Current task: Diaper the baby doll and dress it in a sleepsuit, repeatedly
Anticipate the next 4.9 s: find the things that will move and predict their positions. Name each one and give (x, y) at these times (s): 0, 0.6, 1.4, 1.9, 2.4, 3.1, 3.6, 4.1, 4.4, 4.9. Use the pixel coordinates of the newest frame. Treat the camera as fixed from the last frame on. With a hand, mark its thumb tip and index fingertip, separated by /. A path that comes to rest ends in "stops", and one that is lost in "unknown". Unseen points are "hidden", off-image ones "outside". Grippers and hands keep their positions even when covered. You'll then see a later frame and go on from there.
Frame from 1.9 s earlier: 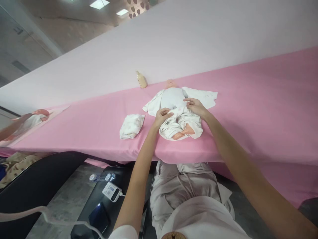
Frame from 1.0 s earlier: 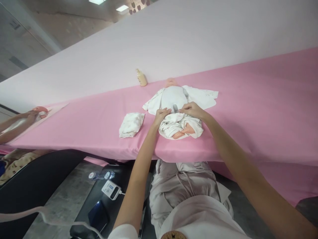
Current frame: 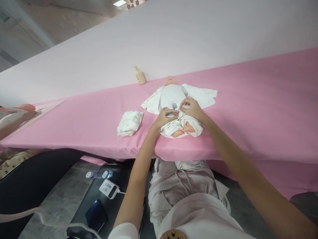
baby doll: (174, 102) (174, 102) (174, 102) (174, 102) (176, 105) (175, 104) (178, 106) stops
white printed baby pants: (181, 122) (177, 122) (177, 119) (177, 118) (180, 119) (178, 116) (181, 114) (182, 118) stops
left hand: (179, 117)/(180, 115) (170, 111)/(171, 108) (159, 104)/(160, 107) (162, 105)/(164, 108) (164, 105)/(166, 108) (163, 99)/(157, 107) (160, 99)/(166, 102) (163, 102)/(163, 100) (161, 101)/(158, 106) unknown
right hand: (181, 109)/(181, 108) (182, 111)/(181, 110) (184, 107)/(187, 108) (187, 102)/(192, 106) (194, 95)/(193, 103) (184, 98)/(188, 99) unknown

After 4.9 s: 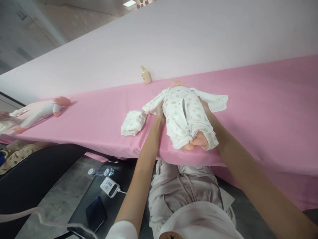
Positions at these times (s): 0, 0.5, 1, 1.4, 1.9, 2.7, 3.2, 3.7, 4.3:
white printed baby pants: (187, 120) (187, 120) (187, 120) (186, 121) (186, 128) stops
white long-sleeved baby top: (195, 95) (195, 95) (195, 95) (193, 92) (200, 91) (178, 98) (161, 103) stops

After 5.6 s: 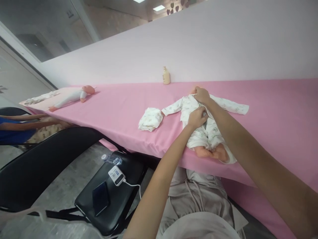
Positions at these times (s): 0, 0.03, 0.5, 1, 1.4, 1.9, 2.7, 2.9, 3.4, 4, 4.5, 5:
right hand: (196, 96)/(194, 93) (196, 96)/(194, 93) (198, 96)/(195, 96) (194, 94)/(198, 92) (193, 95)/(195, 92) (200, 93)/(198, 93) (197, 95)/(199, 94) (200, 93)/(199, 94) (199, 94)/(199, 93) (202, 91)/(200, 92) (198, 95)/(197, 94) (197, 93)/(197, 95)

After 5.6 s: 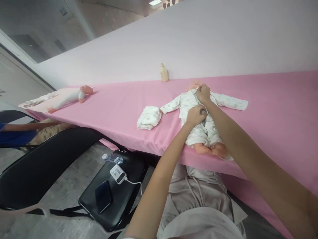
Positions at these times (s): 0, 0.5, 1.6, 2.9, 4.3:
left hand: (206, 112)/(206, 112) (206, 112)/(206, 112) (199, 84)/(201, 86) (194, 92)/(196, 91) (191, 93)/(193, 91)

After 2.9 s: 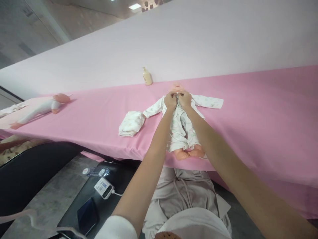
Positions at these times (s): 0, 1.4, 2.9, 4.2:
left hand: (175, 95)/(177, 93) (172, 96)/(173, 94) (166, 104)/(169, 98) (177, 99)/(173, 94)
right hand: (179, 94)/(176, 94) (178, 95)/(176, 95) (181, 99)/(180, 100) (179, 101)/(178, 101)

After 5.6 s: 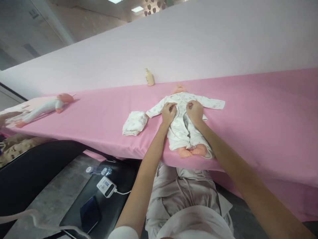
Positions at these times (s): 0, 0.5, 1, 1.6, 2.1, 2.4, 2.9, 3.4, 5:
left hand: (174, 107)/(178, 105) (174, 108)/(175, 107) (177, 104)/(177, 104) (180, 107)/(179, 106) (181, 106)/(178, 104) (180, 107)/(178, 105) (180, 108)/(177, 106) (180, 106)/(179, 104) (162, 107)/(164, 111)
right hand: (189, 106)/(187, 106) (186, 103)/(186, 108) (185, 105)/(183, 107) (184, 106)/(180, 107) (181, 109)/(180, 108) (182, 108)/(180, 109) (181, 110)/(181, 110) (184, 106)/(183, 107) (203, 108)/(200, 107)

